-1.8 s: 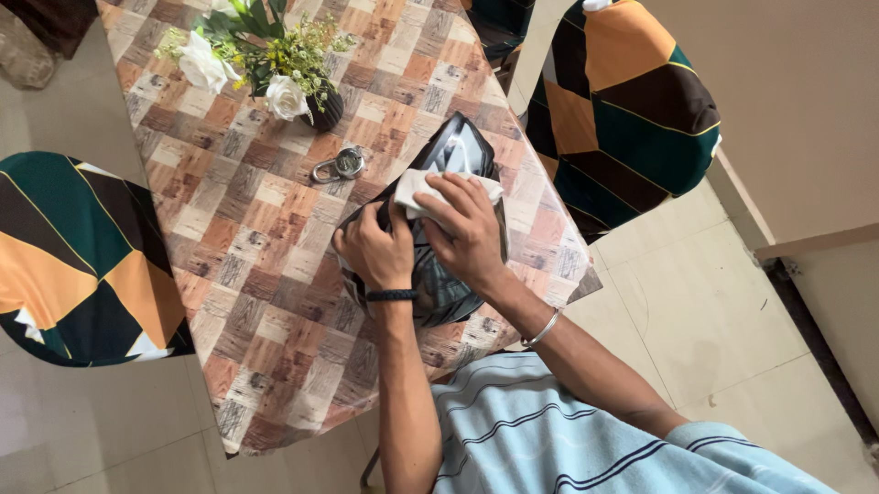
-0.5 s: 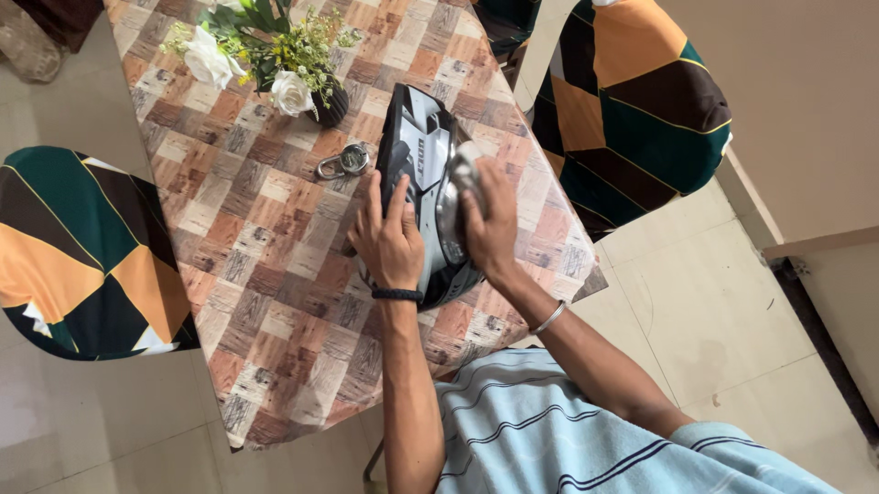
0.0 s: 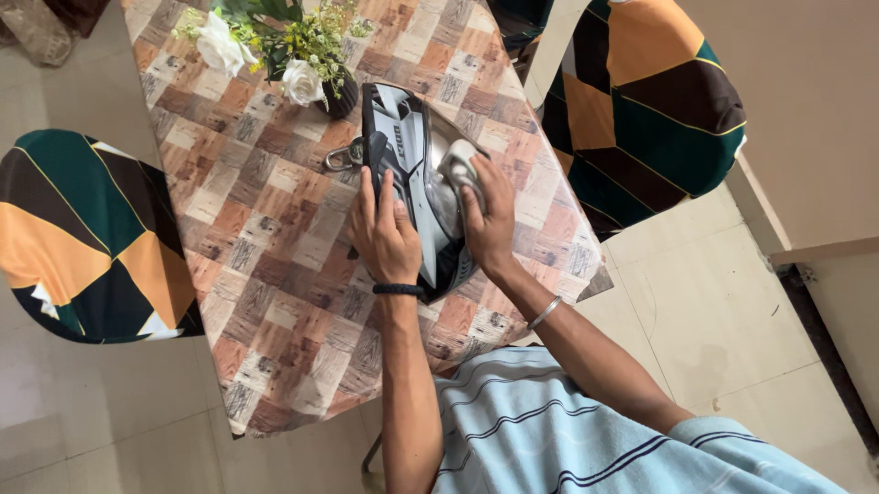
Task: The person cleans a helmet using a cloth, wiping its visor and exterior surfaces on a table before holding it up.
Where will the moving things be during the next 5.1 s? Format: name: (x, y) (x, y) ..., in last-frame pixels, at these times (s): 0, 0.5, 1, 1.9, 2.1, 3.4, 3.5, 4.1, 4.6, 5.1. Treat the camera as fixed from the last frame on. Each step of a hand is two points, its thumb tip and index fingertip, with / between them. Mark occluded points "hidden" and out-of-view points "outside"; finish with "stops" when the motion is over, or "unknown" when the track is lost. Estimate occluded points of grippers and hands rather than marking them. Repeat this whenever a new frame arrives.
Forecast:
black and grey helmet with visor: (423, 192) (390, 209) (376, 216) (359, 229) (356, 229) (352, 245) (347, 246) (332, 264) (328, 269) (342, 268)
white cleaning cloth: (460, 165) (422, 196) (432, 182) (388, 221) (375, 237) (351, 239) (361, 214) (320, 272) (364, 232) (381, 244)
left hand: (397, 199)/(388, 170) (368, 221)/(337, 201) (361, 246)/(320, 220) (341, 262)/(289, 238) (324, 256)/(293, 236) (324, 289)/(289, 268) (325, 289)/(290, 268) (306, 274)/(255, 277) (324, 284)/(251, 268) (308, 278)/(268, 249)
right hand: (466, 190)/(475, 160) (427, 221)/(427, 195) (444, 204)/(441, 175) (398, 240)/(389, 214) (388, 256)/(376, 233) (361, 257)/(347, 235) (377, 230)/(367, 205) (341, 291)/(322, 263) (374, 242)/(370, 213) (395, 235)/(379, 216)

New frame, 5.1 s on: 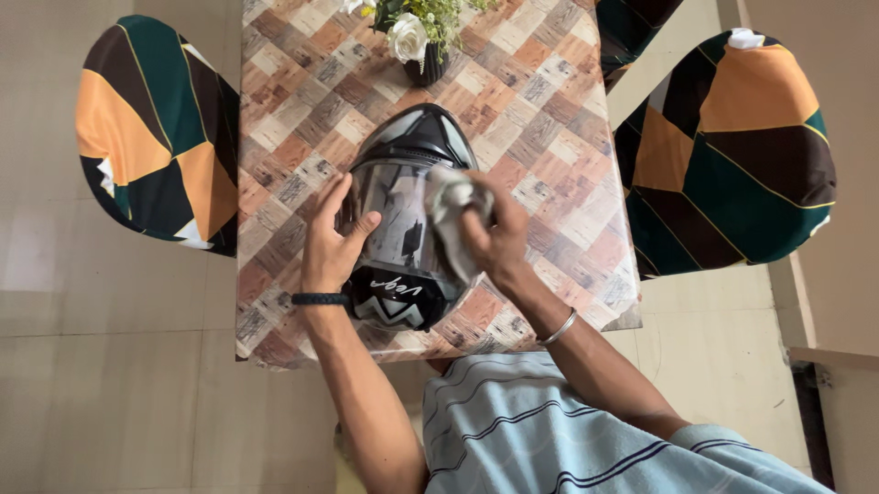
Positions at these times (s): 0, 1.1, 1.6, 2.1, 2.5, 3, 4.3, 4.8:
black and grey helmet with visor: (412, 217) (393, 222) (398, 227) (407, 238) (414, 242) (400, 234) (415, 243) (408, 230)
white cleaning cloth: (456, 206) (472, 205) (487, 183) (478, 184) (463, 182) (472, 199) (479, 192) (492, 206)
left hand: (380, 214)/(346, 174) (360, 194)/(353, 188) (392, 184)/(372, 164) (425, 197)/(400, 174) (451, 207)/(405, 184) (423, 188)/(376, 173) (460, 204)/(410, 185) (436, 186)/(383, 172)
right hand: (472, 202)/(464, 177) (473, 204)/(471, 173) (493, 188)/(490, 154) (476, 185)/(479, 163) (463, 180)/(461, 162) (472, 195)/(468, 172) (477, 179)/(487, 166) (490, 191)/(500, 184)

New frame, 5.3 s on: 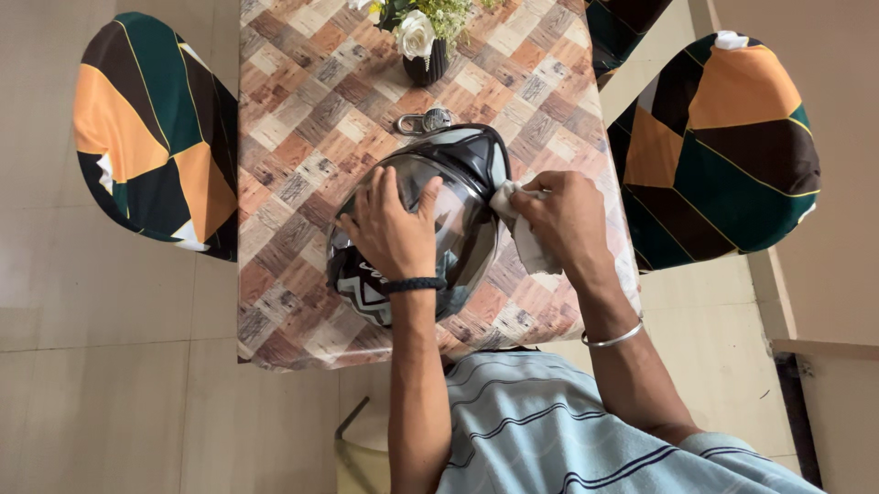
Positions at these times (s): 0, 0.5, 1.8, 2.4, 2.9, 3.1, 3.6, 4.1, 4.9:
white cleaning cloth: (521, 220) (518, 239) (504, 175) (511, 206) (497, 193) (498, 192) (513, 188) (522, 186) (540, 224)
left hand: (442, 181)/(389, 168) (438, 179)/(386, 166) (459, 194)/(411, 179) (446, 192)/(400, 178) (446, 190)/(400, 175) (443, 191)/(398, 176) (445, 196)/(403, 179) (445, 195)/(401, 179) (435, 190)/(422, 175)
right hand: (516, 196)/(528, 196) (499, 223)/(500, 204) (502, 182)/(499, 155) (479, 219)/(490, 164) (461, 202)/(485, 163) (469, 199)/(485, 171) (485, 194)/(512, 147) (498, 174)/(510, 149) (504, 204)/(520, 212)

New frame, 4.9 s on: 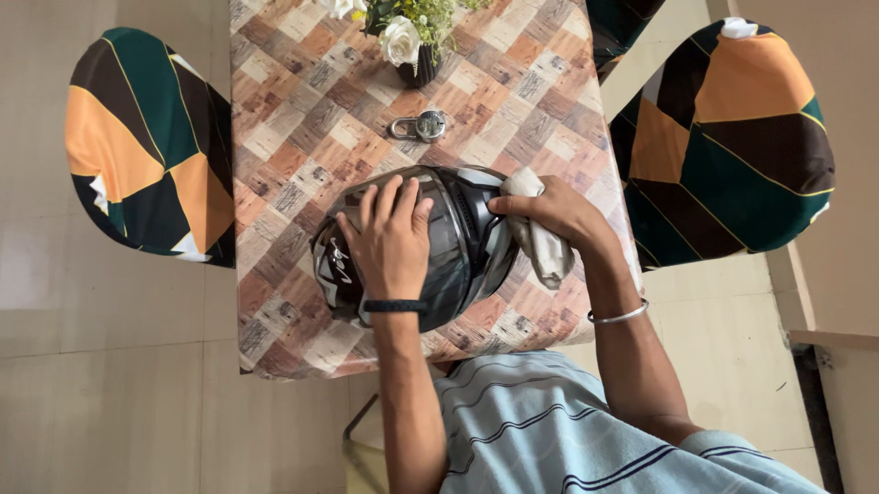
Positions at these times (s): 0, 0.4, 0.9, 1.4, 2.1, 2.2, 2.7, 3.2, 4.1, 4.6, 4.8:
black and grey helmet with visor: (416, 247) (419, 243) (421, 245) (423, 244) (422, 246) (425, 245) (403, 223) (406, 235) (398, 205) (391, 202) (391, 203)
white cleaning cloth: (537, 228) (530, 216) (530, 217) (542, 209) (544, 223) (547, 223) (534, 239) (537, 231) (505, 274) (493, 245) (479, 211)
left hand: (429, 198)/(416, 184) (460, 207)/(418, 179) (465, 205)/(419, 178) (449, 201)/(419, 177) (359, 212)/(319, 214) (364, 209)/(323, 209) (387, 182)/(346, 165) (354, 201)/(304, 198) (457, 225)/(424, 178) (449, 222)/(414, 184) (446, 217)/(413, 185)
right hand: (499, 210)/(517, 216) (497, 199)/(509, 194) (490, 201)/(511, 200) (522, 166)/(528, 186) (508, 201)/(520, 197) (513, 202)/(525, 203) (509, 223)/(510, 213) (510, 218)/(505, 206) (492, 261)/(492, 261) (490, 216)/(495, 209) (484, 203)/(497, 176)

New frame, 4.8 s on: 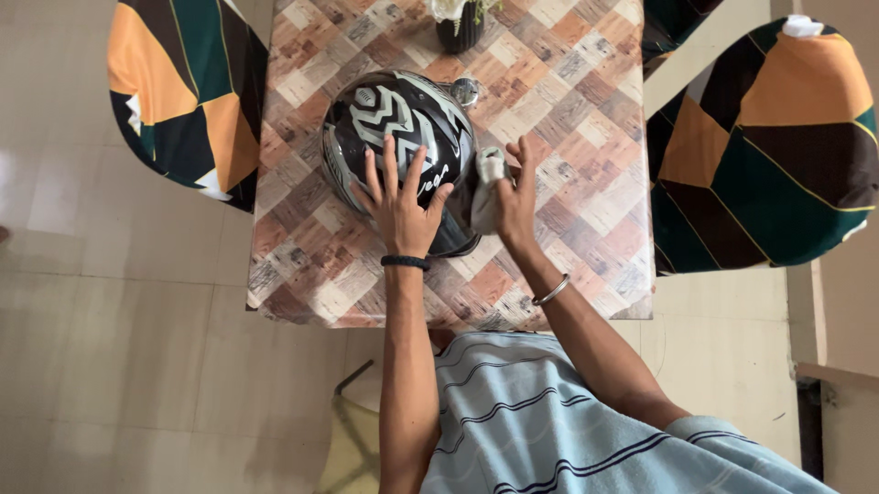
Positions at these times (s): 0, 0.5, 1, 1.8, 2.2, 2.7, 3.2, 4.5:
black and grey helmet with visor: (401, 162) (397, 164) (395, 158) (393, 125) (395, 101) (401, 101) (396, 112) (392, 122)
white cleaning cloth: (489, 185) (490, 215) (455, 171) (434, 165) (479, 184) (436, 188) (420, 177) (420, 150)
left hand: (454, 183)/(425, 147) (445, 180)/(423, 151) (440, 177)/(421, 149) (414, 140)/(409, 112) (431, 107)/(421, 75) (448, 93)/(436, 64) (417, 98)/(427, 71) (420, 104)/(415, 78)
right hand: (495, 178)/(512, 152) (492, 212)/(500, 188) (459, 204)/(457, 177) (428, 195)/(434, 175) (467, 192)/(484, 185) (420, 202)/(432, 192) (410, 192)/(423, 181) (407, 169)/(413, 153)

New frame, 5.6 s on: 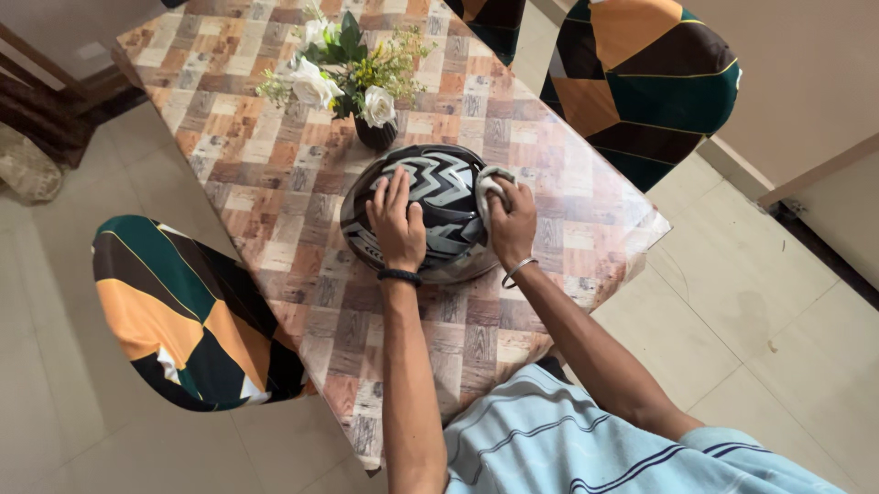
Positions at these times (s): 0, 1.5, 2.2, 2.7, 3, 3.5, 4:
white cleaning cloth: (492, 188) (477, 170) (491, 180) (478, 209) (491, 180) (516, 220) (518, 221)
left hand: (415, 204)/(407, 172) (419, 232)/(413, 205) (419, 233)/(413, 208) (418, 234)/(411, 208) (416, 236)/(410, 208) (419, 228)/(411, 203) (416, 229)/(399, 208)
right hand: (491, 194)/(495, 181) (469, 178)/(469, 167) (487, 185)/(487, 172) (471, 226)/(471, 207) (488, 188)/(491, 170) (508, 224)/(514, 211) (510, 224)/(517, 209)

